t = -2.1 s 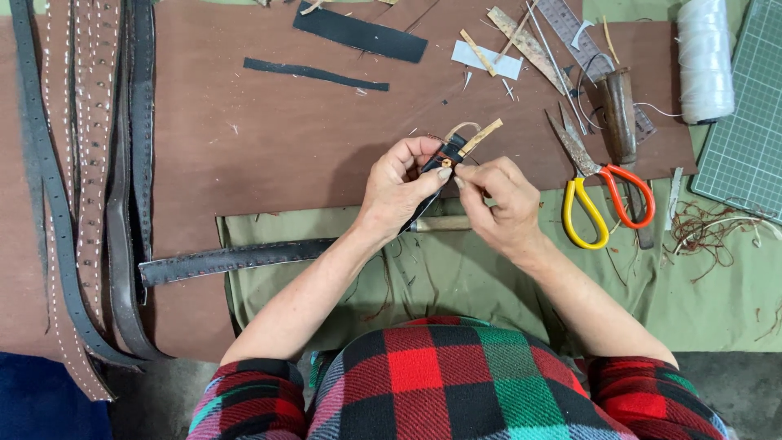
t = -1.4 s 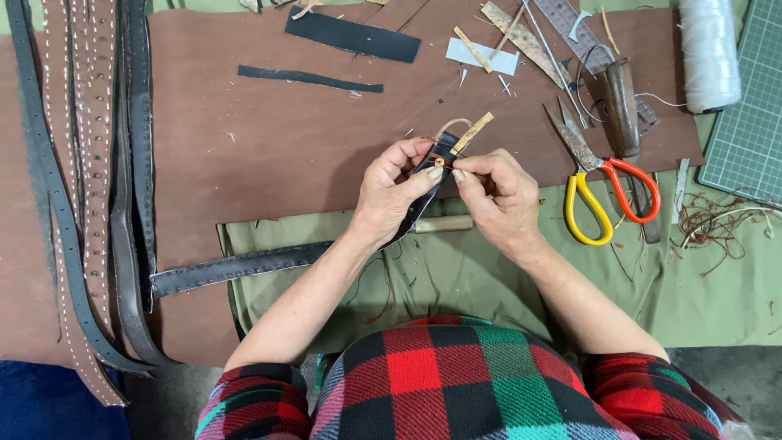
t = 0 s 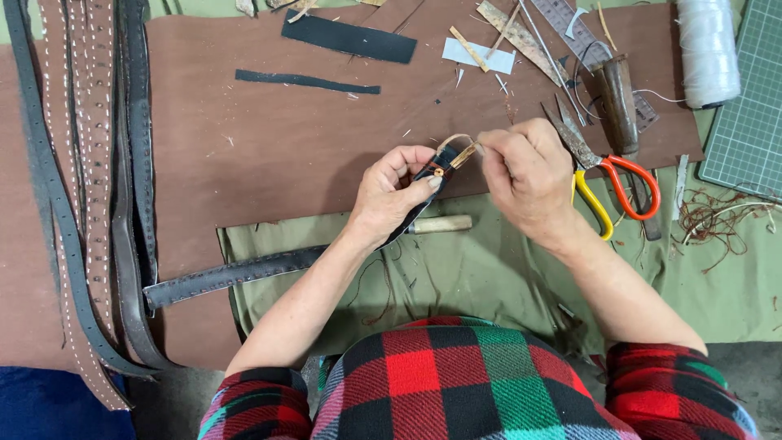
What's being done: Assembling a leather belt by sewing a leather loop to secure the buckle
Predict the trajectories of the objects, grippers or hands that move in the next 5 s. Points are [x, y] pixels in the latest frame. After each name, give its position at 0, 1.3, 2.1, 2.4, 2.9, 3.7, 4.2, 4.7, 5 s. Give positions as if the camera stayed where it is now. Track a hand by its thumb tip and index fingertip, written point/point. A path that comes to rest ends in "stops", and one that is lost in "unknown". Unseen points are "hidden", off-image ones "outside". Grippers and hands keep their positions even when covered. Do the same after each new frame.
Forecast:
black leather belt with wooden buckle: [413, 214] [412, 221] [412, 222] [414, 217] [412, 201] [416, 206] [414, 206] [382, 205] [382, 206]
brown thread: [459, 159] hidden hidden hidden [439, 159] [429, 171] [426, 169] [417, 170] [416, 171]
left hand: [442, 179]/[434, 151] [447, 184]/[438, 172] [443, 183]/[430, 177] [444, 173]/[436, 174] [425, 158]/[423, 163] [421, 159]/[425, 161] [415, 154]/[417, 159] [392, 141]/[396, 148] [389, 142]/[396, 149]
right hand: [494, 140]/[483, 140] [394, 155]/[401, 151] [395, 148]/[400, 149] [396, 149]/[401, 150] [466, 140]/[469, 132] [431, 178]/[440, 167] [431, 176]/[435, 169] [446, 184]/[453, 181] [430, 182]/[434, 176]

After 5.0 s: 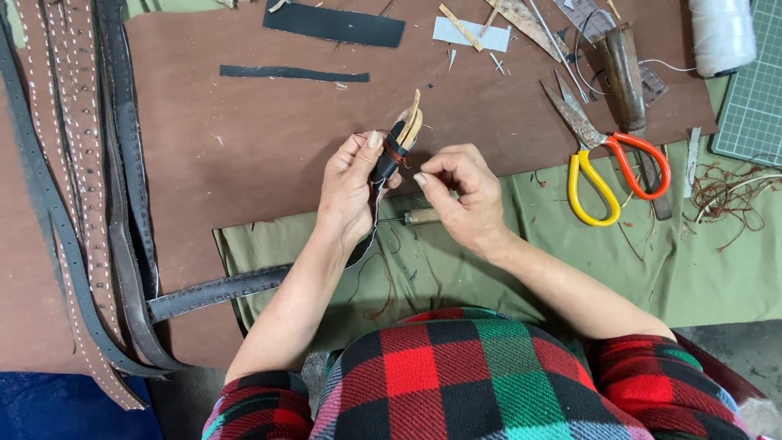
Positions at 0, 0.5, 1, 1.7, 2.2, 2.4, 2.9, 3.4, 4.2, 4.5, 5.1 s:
black leather belt with wooden buckle: [374, 200] [381, 202] [386, 201] [403, 183] [411, 187] [412, 188] [406, 193] [406, 207] [418, 192] [415, 198] [405, 204]
brown thread: [407, 163] [410, 166] [414, 161] [409, 149] [377, 152] [378, 154] [374, 148] [377, 146] [394, 146] [394, 143] [376, 161]
left hand: [377, 134]/[386, 140] [388, 136]/[393, 147] [391, 136]/[396, 144] [392, 138]/[392, 138] [409, 149]/[405, 152] [415, 149]/[407, 155] [408, 147]/[404, 150] [413, 152]/[409, 151] [428, 157]/[426, 159] [420, 152]/[423, 157] [405, 163]/[402, 158]
right hand: [423, 173]/[426, 166] [410, 165]/[415, 161] [423, 176]/[423, 174] [425, 167]/[426, 160] [425, 160]/[431, 168] [425, 162]/[433, 169] [426, 164]/[430, 169] [425, 164]/[438, 177] [425, 167]/[446, 173] [424, 169]/[445, 174] [429, 159]/[441, 169]

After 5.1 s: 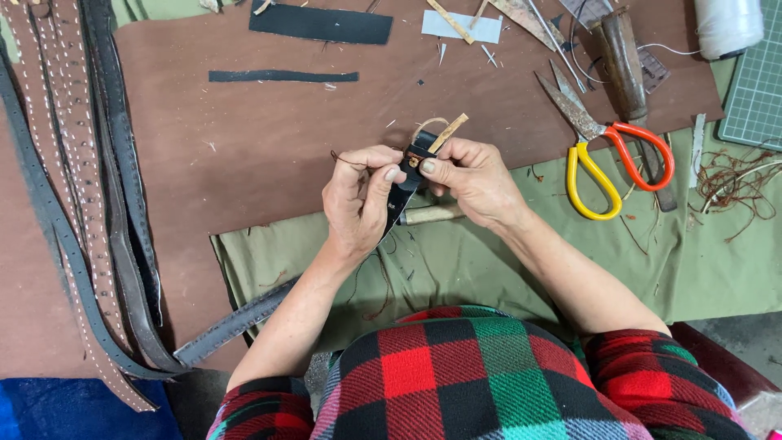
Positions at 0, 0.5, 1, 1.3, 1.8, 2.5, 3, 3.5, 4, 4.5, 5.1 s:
black leather belt with wooden buckle: [396, 205] [387, 215] [382, 224] [380, 231] [242, 330] [377, 219] [412, 177] [394, 207] [395, 208] [383, 216] [407, 161]
brown thread: [360, 165] [374, 155] [384, 151] [424, 156] [457, 152] [425, 144] [422, 149] [420, 152] [421, 157] [424, 168] [420, 161]
left hand: [390, 166]/[387, 161] [351, 144]/[347, 139] [354, 129]/[358, 134] [427, 156]/[416, 152] [459, 175]/[454, 174] [392, 158]/[391, 140] [416, 163]/[414, 141] [417, 165]/[413, 145] [416, 160]/[413, 143] [415, 160]/[413, 145] [422, 163]/[418, 145]
right hand: [419, 160]/[432, 168] [418, 159]/[431, 169] [417, 159]/[428, 172] [421, 164]/[436, 174] [440, 171]/[446, 176] [436, 142]/[439, 174] [434, 142]/[434, 177] [429, 142]/[429, 176] stops

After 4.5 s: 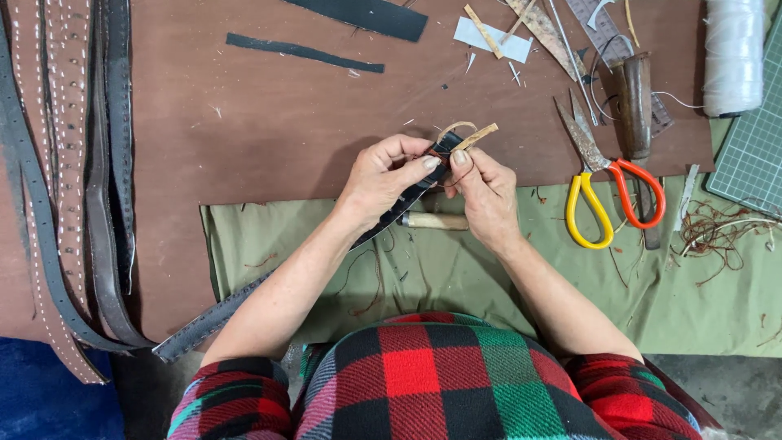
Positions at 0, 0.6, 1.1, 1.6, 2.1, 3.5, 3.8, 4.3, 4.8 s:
black leather belt with wooden buckle: [395, 213] [427, 161] [429, 157] [409, 192] [391, 171] [378, 181] [376, 179] [380, 184] [384, 184]
brown thread: [445, 171] [441, 163] [444, 157] [448, 153] [450, 97] [434, 106] [434, 102] [438, 107] [439, 112]
left hand: [436, 162]/[435, 147] [442, 166]/[440, 147] [440, 164]/[436, 144] [434, 153]/[428, 134] [436, 109]/[430, 93] [434, 115]/[431, 88] [430, 111]/[428, 87] [431, 114]/[433, 93] [429, 115]/[430, 100]
right hand: [454, 147]/[449, 185] [454, 150]/[445, 182] [462, 150]/[453, 167] [473, 146]/[463, 146] [466, 84]/[456, 83] [443, 103]/[444, 131] [441, 98]/[444, 129] [444, 104]/[447, 130] [458, 95]/[455, 123]

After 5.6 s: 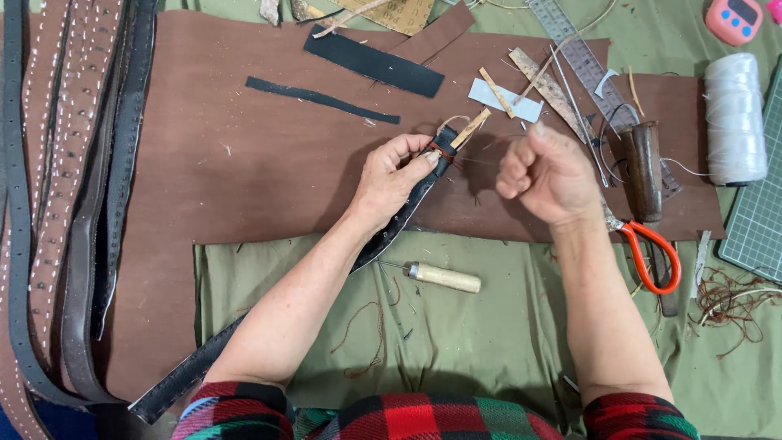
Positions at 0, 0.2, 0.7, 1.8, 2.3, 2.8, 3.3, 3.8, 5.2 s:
black leather belt with wooden buckle: [391, 227] [392, 228] [395, 229] [389, 230] [390, 229] [390, 229] [391, 230] [394, 230] [415, 182]
brown thread: [467, 159] [472, 155] [451, 159] stops
left hand: [441, 156]/[440, 147] [441, 156]/[440, 145] [440, 157]/[441, 144] [437, 147]/[436, 146] [440, 149]/[437, 149] [442, 148]/[439, 144] [434, 149]/[429, 137] [439, 150]/[435, 130] [440, 167]/[433, 154]
right hand: [537, 129]/[529, 162] [555, 113]/[553, 117] [455, 170]/[468, 157] [460, 161]/[456, 162] [467, 163]/[461, 173] [462, 164]/[457, 174] [465, 164]/[461, 171] [457, 163]/[451, 172] [459, 161]/[450, 160]

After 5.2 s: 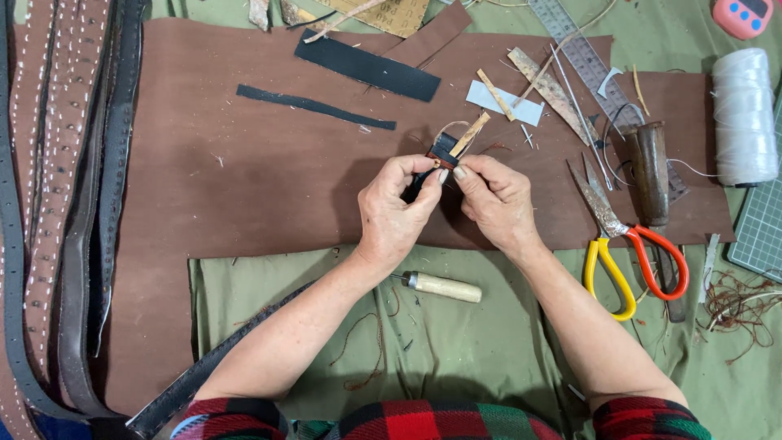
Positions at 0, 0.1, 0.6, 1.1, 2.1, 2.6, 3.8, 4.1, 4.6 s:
left hand: [438, 175]/[430, 162] [441, 174]/[436, 164] [440, 175]/[436, 165] [426, 169]/[420, 144] [433, 173]/[425, 160] [437, 174]/[425, 162] [434, 173]/[432, 160] [435, 175]/[436, 163] [437, 170]/[428, 141]

